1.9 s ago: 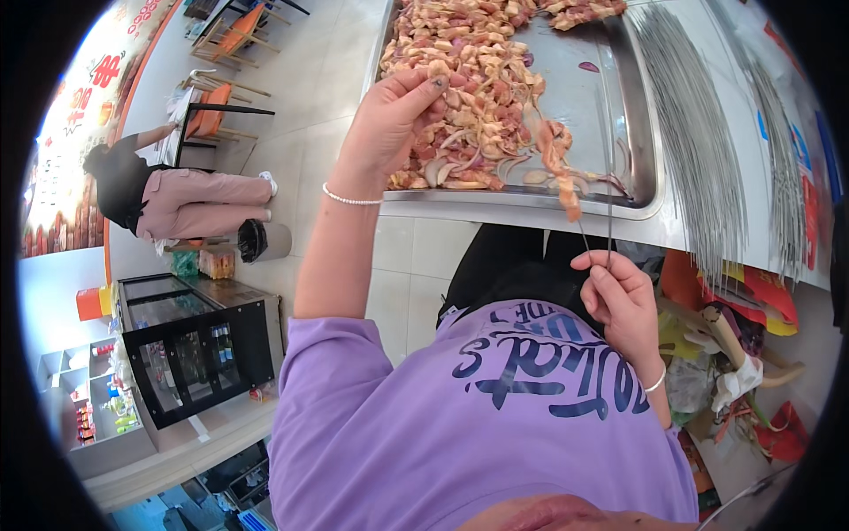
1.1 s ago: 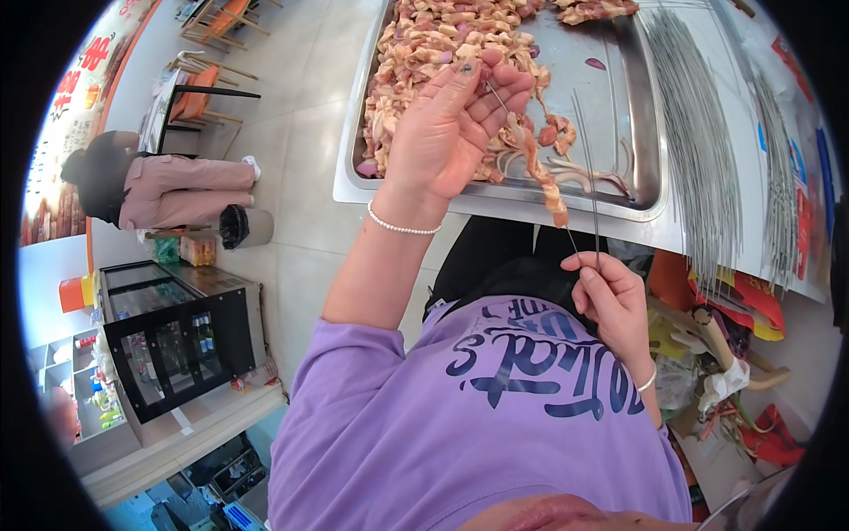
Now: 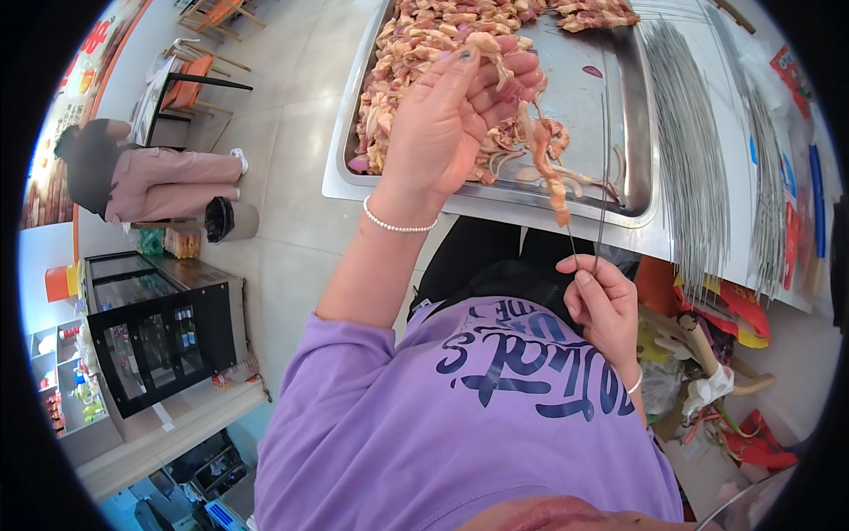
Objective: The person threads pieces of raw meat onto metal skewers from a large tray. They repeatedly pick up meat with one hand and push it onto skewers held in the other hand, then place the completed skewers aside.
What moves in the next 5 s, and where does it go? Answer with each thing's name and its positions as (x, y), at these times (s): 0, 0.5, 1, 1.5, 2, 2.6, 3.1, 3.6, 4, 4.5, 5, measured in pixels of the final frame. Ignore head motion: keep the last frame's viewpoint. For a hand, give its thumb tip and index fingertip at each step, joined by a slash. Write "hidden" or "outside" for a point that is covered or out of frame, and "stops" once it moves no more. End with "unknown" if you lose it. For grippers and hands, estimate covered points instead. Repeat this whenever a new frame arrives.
metal skewer loaded with meat: (548, 173) (546, 172) (552, 172) (555, 167) (538, 171) (590, 162) (602, 161) (604, 160) (546, 179) (540, 177) (539, 174)
thin metal skewer: (605, 179) (606, 174) (618, 175) (609, 166) (586, 163) (638, 176) (649, 180) (652, 186) (602, 181) (596, 181) (594, 181)
thin metal skewer: (606, 179) (608, 174) (621, 175) (612, 166) (589, 163) (640, 177) (652, 180) (653, 186) (605, 181) (599, 182) (596, 181)
red and fatty meat piece: (491, 56) (498, 72) (507, 88) (534, 102) (509, 103) (577, 100) (590, 101) (594, 104) (521, 126) (517, 132) (514, 133)
small raw meat piece: hidden hidden hidden hidden hidden hidden hidden (503, 97) (485, 65) (482, 62) (475, 62)
left hand: (467, 49)/(506, 45) (476, 48)/(507, 47) (482, 59)/(515, 63) (515, 81)/(548, 84) (493, 72)/(520, 86) (511, 123)/(517, 118) (502, 138)/(512, 129) (497, 100)/(503, 95) (461, 58)/(495, 62) (474, 70)/(496, 61) (471, 68)/(493, 61)
right hand: (582, 273)/(562, 266) (581, 271)/(563, 263) (583, 271)/(566, 263) (580, 263)/(559, 255) (570, 258)/(547, 256) (609, 264)/(588, 253) (617, 267)/(598, 256) (618, 269)/(599, 261) (587, 277)/(569, 273) stops

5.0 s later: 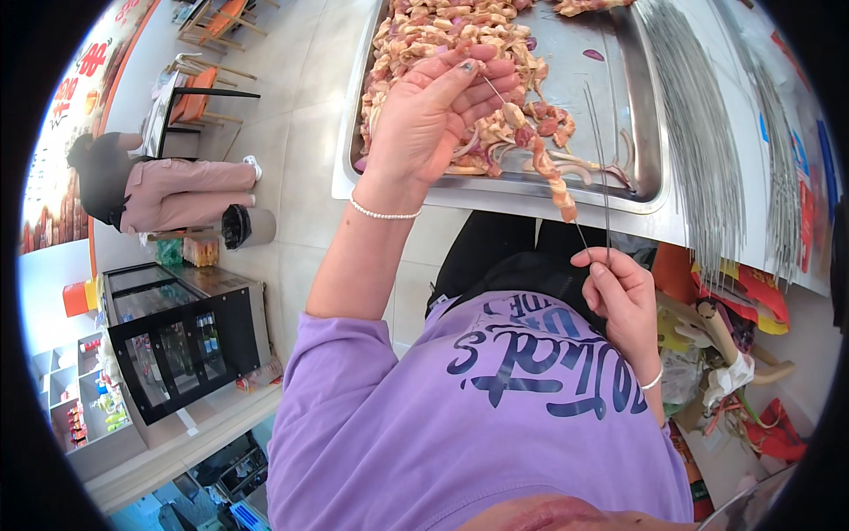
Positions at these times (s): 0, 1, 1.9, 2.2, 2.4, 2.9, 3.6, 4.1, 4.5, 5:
metal skewer loaded with meat: (545, 163) (549, 165) (550, 161) (545, 161) (547, 160) (552, 163) (555, 153) (592, 79) outside hidden
thin metal skewer: (602, 167) (606, 169) (610, 167) (605, 164) (609, 164) (610, 167) (606, 154) (629, 59) (628, 88) (624, 128)
thin metal skewer: (604, 167) (609, 169) (613, 167) (606, 164) (611, 164) (612, 167) (609, 154) (633, 60) (639, 89) (646, 130)
red and fatty meat piece: (517, 123) (525, 125) (526, 120) (520, 121) (522, 120) (529, 123) (535, 115) (539, 44) hidden hidden
small raw meat piece: (470, 54) (486, 70) (483, 58) (485, 67) (490, 71) (503, 80) (519, 89) (520, 32) hidden hidden
left hand: (466, 61)/(488, 52) (483, 75)/(505, 72) (459, 50)/(494, 46) (464, 50)/(489, 42) (467, 56)/(491, 47) (483, 66)/(507, 64) (472, 64)/(516, 53) (441, 62)/(468, 37) (423, 105)/(452, 79) (397, 102)/(400, 73)
right hand: (596, 266)/(577, 261) (598, 266)/(579, 261) (596, 262)/(578, 257) (595, 260)/(576, 256) (595, 258)/(577, 254) (596, 261)/(578, 256) (591, 254)/(570, 250) (674, 170)/(660, 155) outside (707, 117)/(672, 106)

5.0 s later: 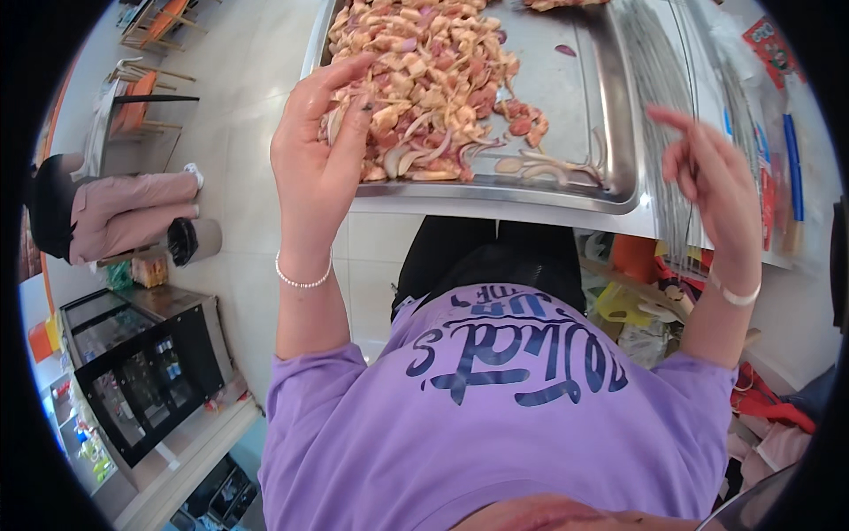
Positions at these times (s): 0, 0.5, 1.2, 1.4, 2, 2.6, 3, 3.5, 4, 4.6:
thin metal skewer: (603, 129) (595, 167) (549, 160) (555, 166) (522, 172) stops
thin metal skewer: (625, 132) (625, 170) (589, 161) (590, 163) (561, 161) (567, 167) (567, 166) (568, 163) (559, 164) (566, 157)
red meat strip with fat: hidden hidden (436, 69) (468, 69) (452, 72) (470, 89) (468, 85) (476, 96) (485, 99) (488, 109)
left hand: (364, 104)/(368, 71) (481, 103)/(473, 94) (415, 61)/(425, 60) (436, 81)/(454, 66) (432, 40)/(472, 70) (455, 68)/(486, 63) (465, 75)/(481, 57) (463, 84)/(491, 94) (476, 91)/(497, 105) (465, 80)/(496, 83)
right hand: (691, 125)/(653, 110) (610, 249)/(580, 240) (590, 262)/(565, 254) (589, 262)/(564, 253) (572, 264)/(551, 247) (572, 269)/(554, 251) (572, 269)/(554, 249) (565, 264)/(549, 244) (557, 262)/(539, 245) (559, 258)/(541, 240)

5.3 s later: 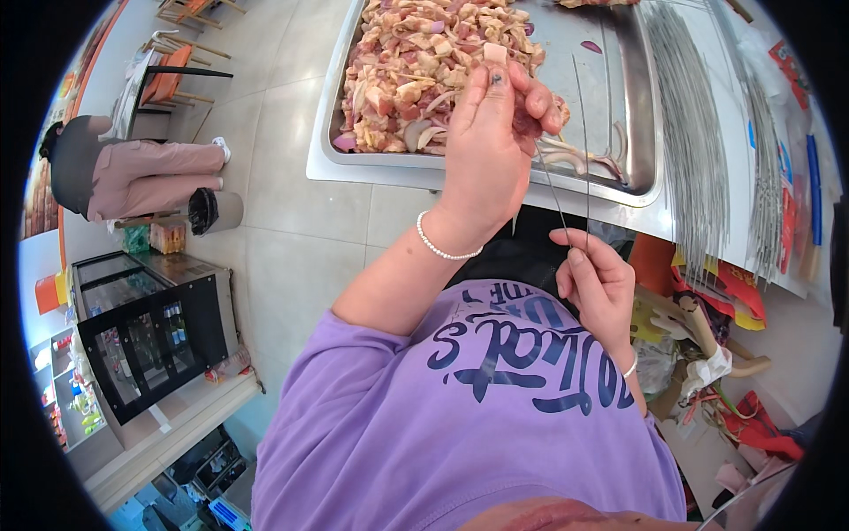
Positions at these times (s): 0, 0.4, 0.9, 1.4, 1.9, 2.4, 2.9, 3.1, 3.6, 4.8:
thin metal skewer: (541, 162) (541, 157) (539, 158) (531, 157) (527, 164) (530, 163) (548, 162) (552, 163) (580, 145) (518, 153)
thin metal skewer: (586, 151) (590, 147) (587, 146) (578, 150) (568, 147) (577, 151) (587, 143) (589, 144) (625, 151) (570, 148)
red meat strip with fat: (515, 96) (518, 113) (523, 128) (519, 138) (523, 148) (521, 154) (547, 175) (558, 166) (580, 150) (528, 172)
left hand: (503, 71)/(527, 84) (484, 53)/(511, 62) (495, 62)/(516, 80) (482, 65)/(504, 86) (495, 79)/(515, 108) (484, 85)/(496, 94) (530, 118)/(535, 127) (532, 120)/(539, 126) (460, 64)/(468, 44) (442, 38)/(471, 36)
right hand: (573, 252)/(556, 232) (572, 249)/(554, 230) (571, 247)/(553, 228) (563, 248)/(546, 229) (557, 250)/(542, 228) (561, 252)/(545, 232) (564, 240)/(549, 220) (569, 238)/(550, 224) (596, 236)/(576, 227) (571, 252)/(551, 248)

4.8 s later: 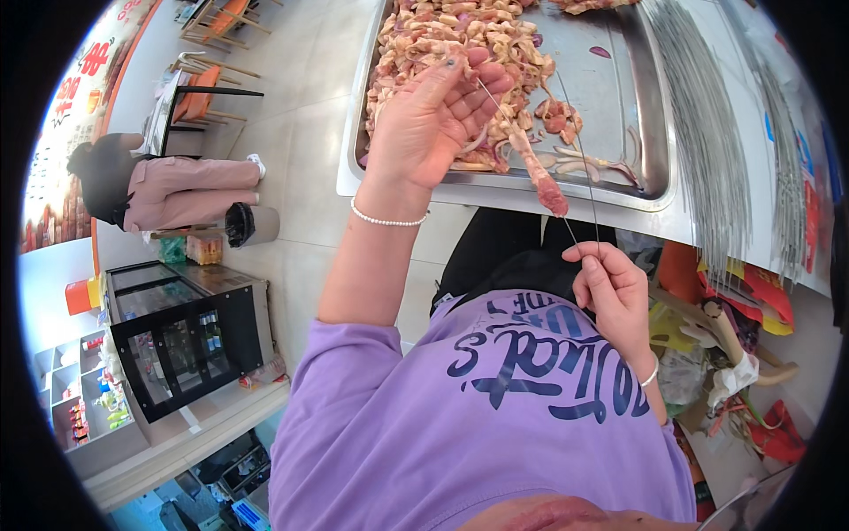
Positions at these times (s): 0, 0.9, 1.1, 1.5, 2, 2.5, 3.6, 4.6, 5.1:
thin metal skewer: (533, 165) (550, 168) (549, 165) (552, 171) (552, 171) (554, 163) (620, 148) (561, 163) (565, 159)
thin metal skewer: (584, 157) (597, 160) (600, 155) (612, 160) (610, 159) (610, 154) (669, 166) (613, 159) (614, 156)
red meat strip with fat: (544, 183) (558, 186) (556, 182) (559, 188) (559, 189) (561, 179) (623, 172) (574, 190) (577, 187)
pale pink meat piece: (452, 57) (489, 68) (497, 69) (496, 83) (500, 92) (525, 118) (610, 94) (543, 124) (550, 119)
pink fatty meat piece: hidden hidden hidden hidden hidden hidden hidden (514, 59) (533, 65)
left hand: (448, 59)/(477, 55) (494, 81)/(519, 84) (499, 84)/(524, 82) (478, 64)/(503, 55) (479, 74)/(501, 69) (507, 90)/(533, 95) (557, 121)/(557, 112) (498, 55)/(520, 62) (518, 70)/(543, 70)
right hand: (588, 260)/(570, 256) (592, 259)/(575, 254) (588, 257)/(570, 253) (591, 261)/(573, 258) (591, 260)/(573, 256) (593, 252)/(574, 250) (635, 247)/(615, 239) (606, 259)/(589, 255) (604, 253)/(588, 249)

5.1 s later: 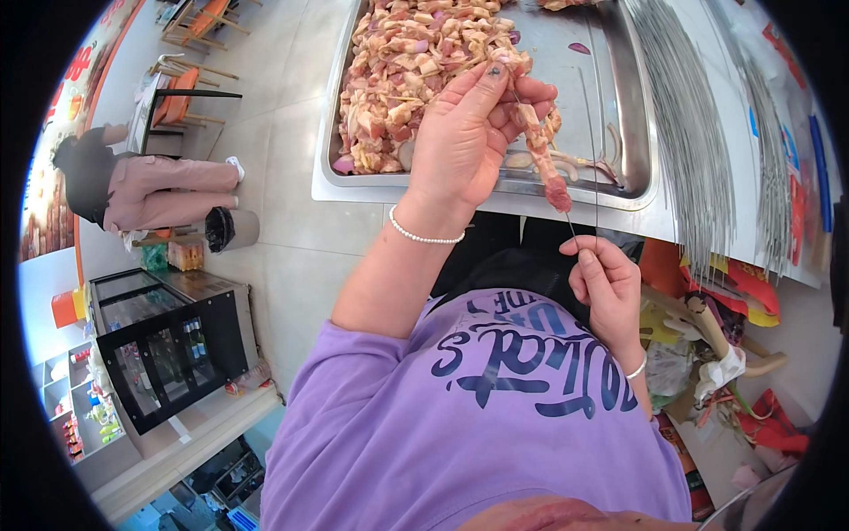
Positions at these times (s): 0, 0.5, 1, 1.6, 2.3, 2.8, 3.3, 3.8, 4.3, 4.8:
thin metal skewer: (543, 158) (545, 159) (550, 157) (545, 151) (538, 153) (555, 116) (584, 12) (574, 5) hidden hidden
thin metal skewer: (593, 154) (605, 155) (606, 153) (602, 148) (590, 148) (599, 113) hidden hidden hidden (573, 157)
red meat strip with fat: (554, 186) (558, 190) (561, 188) (556, 183) (546, 179) (574, 137) (608, 20) (593, 1) hidden hidden
pale pink meat piece: (527, 118) (529, 126) (538, 125) (529, 115) (528, 130) (537, 89) (561, 6) hidden hidden hidden
pink fatty meat piece: (508, 64) (502, 70) (514, 73) (506, 76) (506, 87) (513, 55) outside hidden hidden hidden
left hand: (493, 69)/(519, 68) (489, 64)/(517, 69) (497, 67)/(530, 75) (484, 56)/(524, 58) (490, 62)/(520, 67) (458, 55)/(506, 43) (437, 63)/(465, 42) (371, 82)/(383, 58) (400, 110)/(395, 104) (478, 90)/(462, 86)
right hand: (584, 253)/(567, 249) (589, 256)/(571, 252) (587, 253)/(570, 249) (581, 252)/(562, 250) (573, 247)/(552, 247) (614, 216)/(600, 202) (692, 64)/(677, 53) (674, 27)/(652, 16) (593, 250)/(568, 239) (582, 255)/(559, 251)

